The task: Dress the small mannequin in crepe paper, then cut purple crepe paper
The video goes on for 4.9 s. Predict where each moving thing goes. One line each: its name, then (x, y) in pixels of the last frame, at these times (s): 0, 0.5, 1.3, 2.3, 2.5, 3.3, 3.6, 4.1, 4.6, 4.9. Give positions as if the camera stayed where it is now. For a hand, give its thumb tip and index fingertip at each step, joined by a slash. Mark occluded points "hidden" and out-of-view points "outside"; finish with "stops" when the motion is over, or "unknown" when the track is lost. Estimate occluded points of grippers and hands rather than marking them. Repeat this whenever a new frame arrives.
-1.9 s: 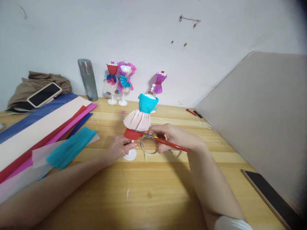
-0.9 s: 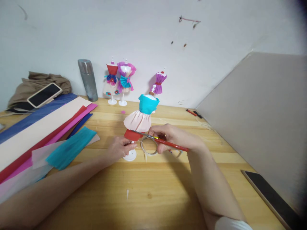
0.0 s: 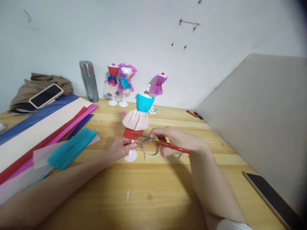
scissors with red and yellow handles: (162, 142) (160, 140) (160, 141) (160, 141) (160, 141) (161, 142) (161, 142) (167, 140) (183, 128) (171, 121)
left hand: (136, 145)/(132, 150) (136, 145)/(132, 151) (137, 146)/(131, 152) (136, 146)/(131, 153) (136, 146)/(130, 153) (137, 146)/(131, 152) (137, 145)/(131, 153) (142, 143)/(136, 150) (147, 148)/(137, 160) (150, 152)/(140, 163)
right hand: (155, 156)/(156, 145) (155, 154)/(154, 142) (153, 155)/(154, 142) (153, 156)/(158, 143) (154, 156)/(159, 143) (155, 156)/(155, 143) (155, 157)/(154, 143) (167, 157)/(159, 140) (168, 133)/(172, 115) (163, 119)/(162, 112)

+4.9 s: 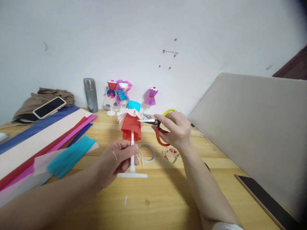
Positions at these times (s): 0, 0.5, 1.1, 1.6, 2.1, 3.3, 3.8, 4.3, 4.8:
small mannequin in teal, pink and red paper dress: (132, 126) (131, 116) (138, 121) (140, 123) stops
scissors with red and yellow handles: (161, 125) (161, 138) stops
left hand: (144, 148)/(136, 160) (136, 141)/(131, 148) (137, 148)/(132, 153) stops
right hand: (154, 123)/(153, 117) (152, 148)/(149, 140) (152, 149)/(152, 140) (154, 149)/(155, 142) (155, 147)/(158, 142) (155, 147)/(159, 143) stops

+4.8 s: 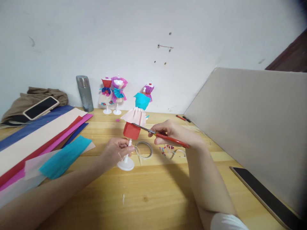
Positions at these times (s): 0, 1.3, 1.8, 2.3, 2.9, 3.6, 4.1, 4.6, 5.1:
right hand: (150, 145)/(156, 142) (151, 152)/(151, 142) (148, 151)/(150, 142) (147, 150)/(150, 143) (149, 150)/(150, 143) (150, 150)/(152, 143) (146, 147)/(153, 143) (148, 147)/(147, 142) (146, 145)/(149, 143)

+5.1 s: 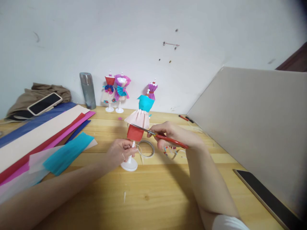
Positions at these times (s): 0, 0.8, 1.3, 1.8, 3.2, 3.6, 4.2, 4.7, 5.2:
scissors with red and yellow handles: (158, 135) (161, 141) (162, 137) stops
right hand: (149, 144)/(152, 142) (156, 159)/(153, 146) (156, 152)/(151, 140) (154, 152)/(153, 140) (155, 151)/(158, 143) (156, 153)/(160, 145) (156, 155)/(154, 143) (155, 152)/(152, 141) (153, 150)/(153, 141)

